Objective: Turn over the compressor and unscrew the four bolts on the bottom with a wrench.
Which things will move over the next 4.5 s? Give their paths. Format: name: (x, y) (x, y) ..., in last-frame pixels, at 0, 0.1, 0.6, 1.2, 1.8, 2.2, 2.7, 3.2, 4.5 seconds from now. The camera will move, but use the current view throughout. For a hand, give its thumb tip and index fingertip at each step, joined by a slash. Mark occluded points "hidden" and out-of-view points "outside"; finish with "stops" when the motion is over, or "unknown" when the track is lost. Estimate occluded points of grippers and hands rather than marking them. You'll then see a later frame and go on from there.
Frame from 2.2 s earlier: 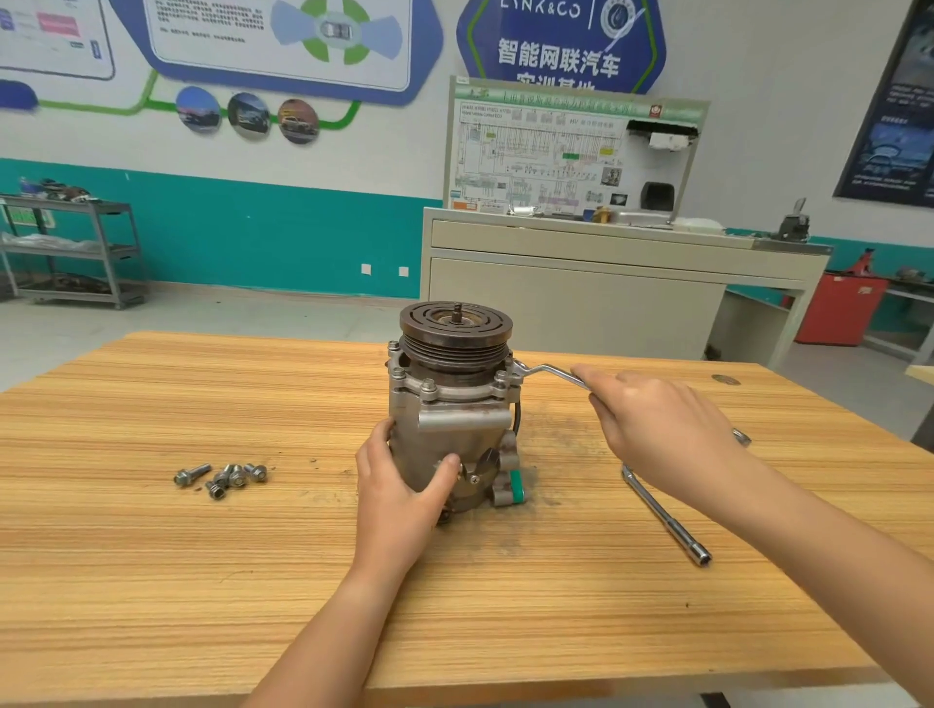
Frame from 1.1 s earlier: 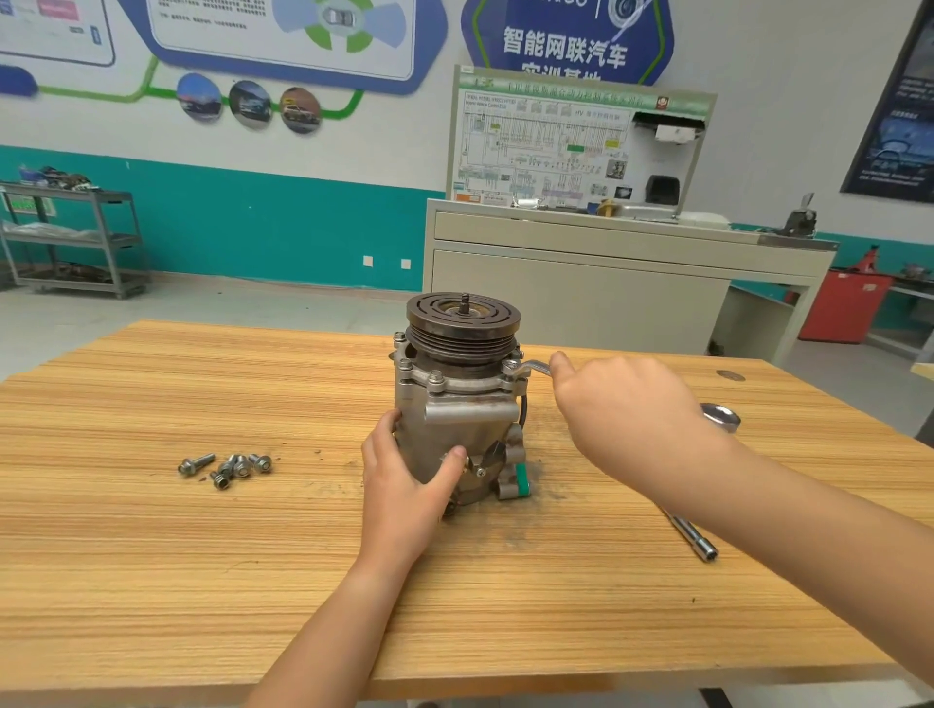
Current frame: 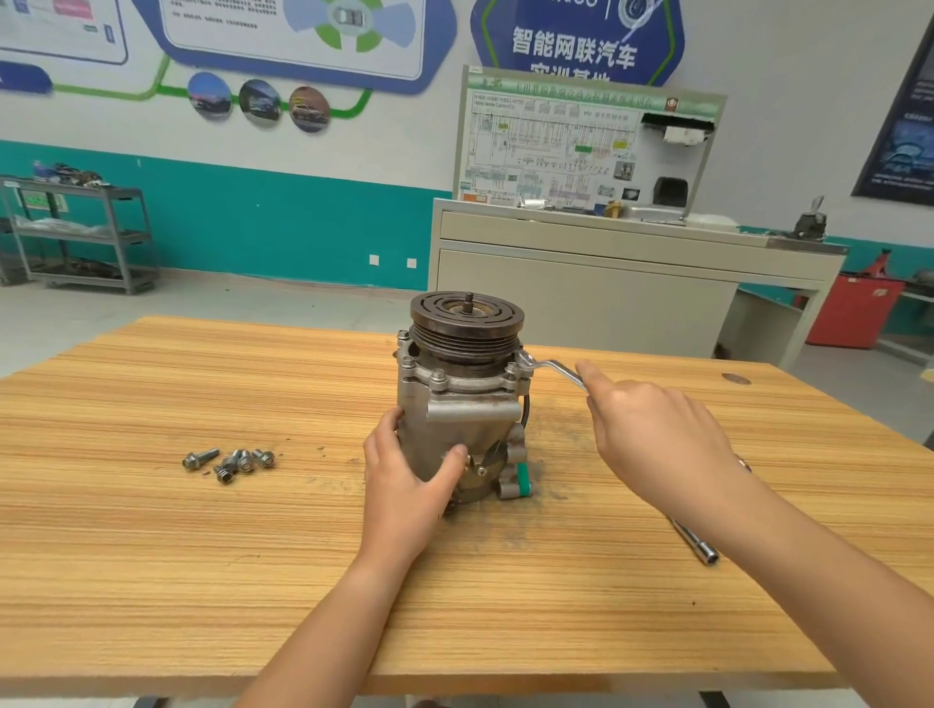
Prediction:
offset ring wrench: (635, 409) (630, 408) (630, 374) (597, 344) (616, 397) (606, 401) (624, 386) (590, 340) (602, 343)
right hand: (601, 395)/(570, 337) (606, 398)/(566, 334) (597, 368)/(559, 347) (567, 322)/(561, 308) (597, 393)/(568, 365) (581, 392)/(557, 360) (558, 388)/(566, 388) (590, 344)/(571, 340) (590, 333)/(591, 329)

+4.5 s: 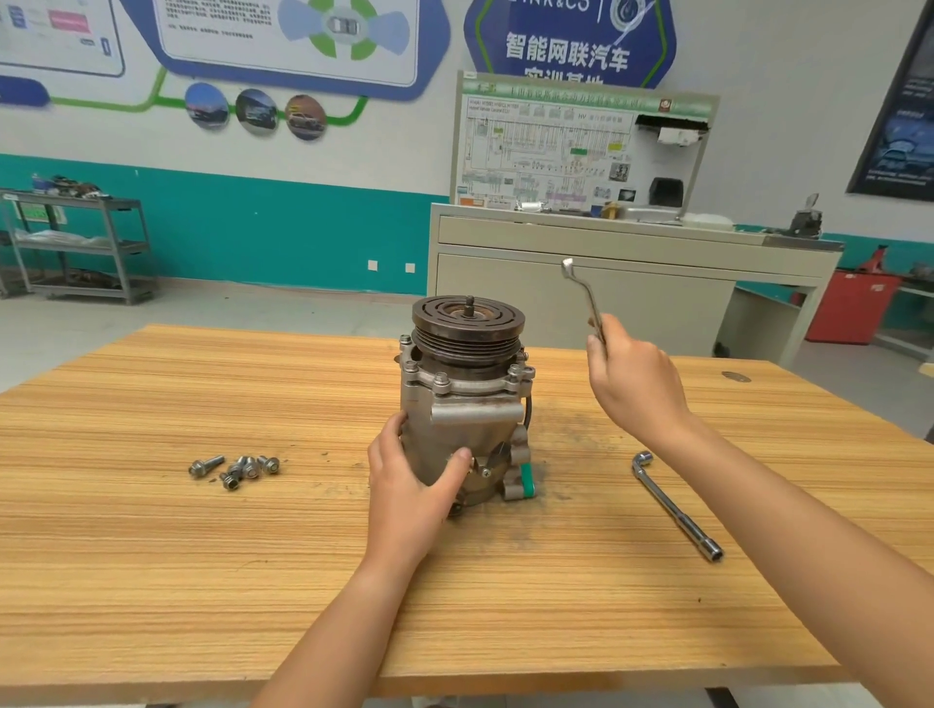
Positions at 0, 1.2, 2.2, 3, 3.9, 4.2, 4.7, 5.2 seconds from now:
offset ring wrench: (603, 343) (622, 362) (559, 460) (551, 479) (551, 485) (552, 486) (563, 485) (562, 481)
short steel bolt: (518, 369) (516, 367) (521, 368) hidden (175, 499) (208, 486) (216, 483) (216, 483)
left hand: (463, 450)/(403, 402) (465, 449)/(404, 404) (509, 354)/(508, 347) (519, 364)/(517, 369) (179, 502)/(171, 497) (211, 486)/(200, 475) (365, 332)/(368, 334) (392, 320)/(428, 334)
right hand: (591, 333)/(592, 329) (597, 364)/(585, 375) (522, 422)/(526, 422) (515, 437)/(519, 446) (517, 438)/(515, 454) (516, 438)/(516, 454) (521, 437)/(521, 445) (518, 436)/(522, 445)

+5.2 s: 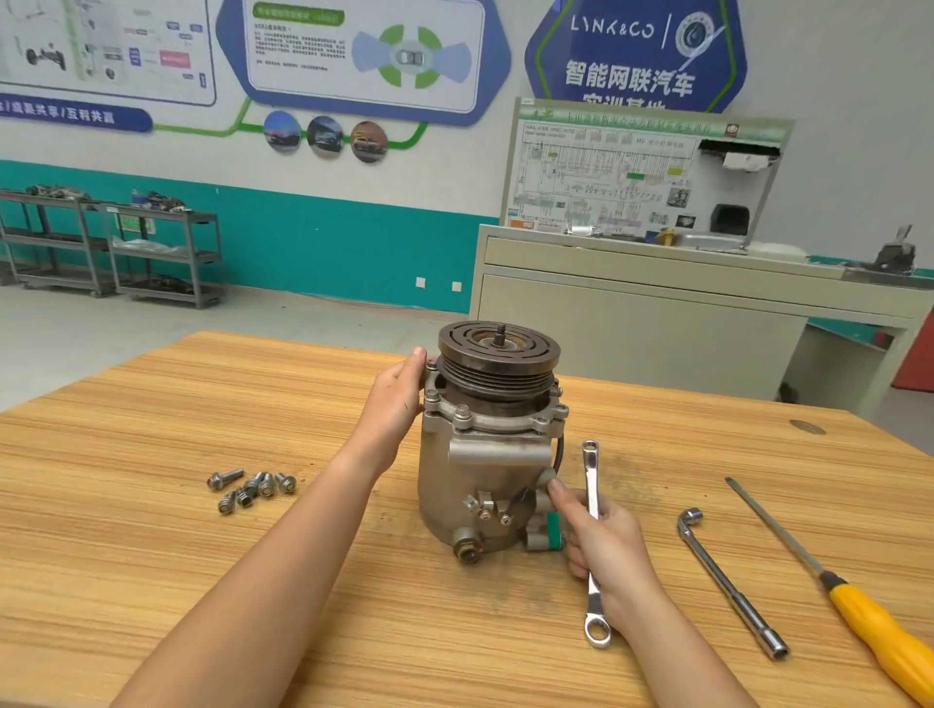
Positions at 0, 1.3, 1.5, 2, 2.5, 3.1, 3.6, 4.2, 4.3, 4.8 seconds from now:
offset ring wrench: (594, 537) (633, 492) (646, 494) (695, 472) (695, 438) (705, 443) (665, 400) (697, 428) (693, 463) (695, 466)
left hand: (420, 344)/(455, 361) (460, 441)/(418, 377) (453, 431)/(420, 384) (449, 439)/(415, 387) (496, 479)/(415, 397) (496, 515)/(458, 429) (468, 508)/(450, 431) (475, 504)/(448, 428) stops
right hand: (547, 481)/(550, 491) (581, 450)/(594, 469) (626, 452)/(598, 455) (634, 434)/(612, 386) (664, 431)/(604, 375) (638, 441)/(590, 385) (657, 390)/(624, 384) (676, 440)/(638, 365) (667, 452)/(618, 370) (677, 459)/(591, 372)

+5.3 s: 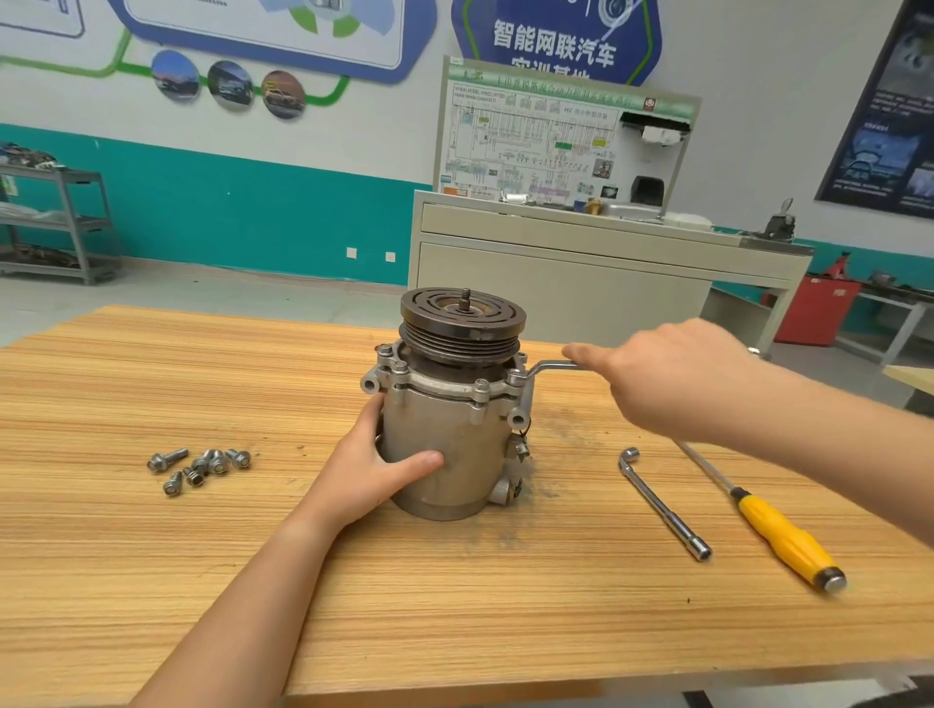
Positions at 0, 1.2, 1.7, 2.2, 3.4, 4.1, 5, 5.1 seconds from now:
offset ring wrench: (635, 362) (639, 411) (627, 349) (612, 341) (629, 365) (632, 354) (630, 356) (605, 350)
right hand: (613, 347)/(551, 328) (619, 404)/(557, 327) (620, 330)/(543, 317) (584, 317)/(575, 303) (614, 353)/(559, 332) (611, 361)/(599, 295) (619, 345)/(578, 333) (598, 341)/(580, 342)

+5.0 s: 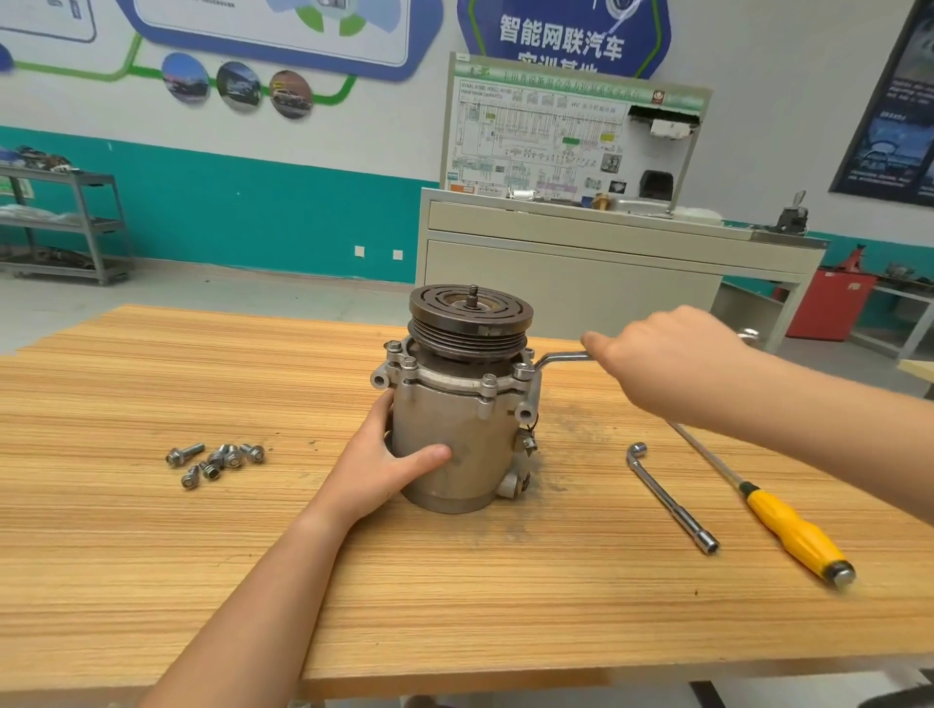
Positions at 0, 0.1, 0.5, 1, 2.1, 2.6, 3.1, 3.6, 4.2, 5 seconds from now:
offset ring wrench: (636, 350) (612, 344) (622, 332) (656, 395) (650, 379) (581, 336) (623, 359) (647, 404) (649, 393) (614, 308)
right hand: (626, 340)/(584, 328) (604, 335)/(587, 337) (584, 315)/(583, 300) (643, 389)/(577, 319) (570, 386)/(572, 381) (603, 342)/(571, 336) (594, 360)/(581, 324) (625, 390)/(568, 322) (605, 386)/(562, 332) (598, 309)/(604, 300)

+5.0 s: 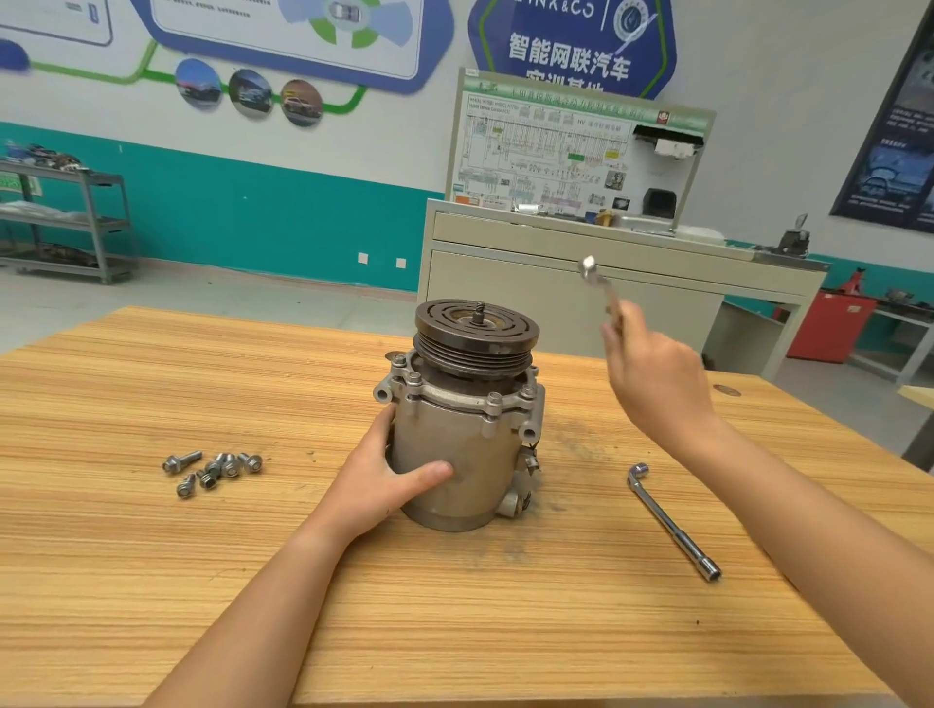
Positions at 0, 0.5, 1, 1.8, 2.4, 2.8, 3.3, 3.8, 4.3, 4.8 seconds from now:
offset ring wrench: (620, 328) (656, 430) (642, 419) (617, 349) (637, 327) (667, 430) (648, 422) (601, 355) (618, 348) (656, 422)
right hand: (605, 329)/(610, 320) (636, 413)/(586, 349) (618, 419)/(576, 364) (631, 362)/(597, 347) (614, 327)/(610, 300) (644, 409)/(587, 349) (612, 414)/(560, 340) (608, 355)/(573, 345) (597, 345)/(584, 313) (622, 409)/(580, 364)

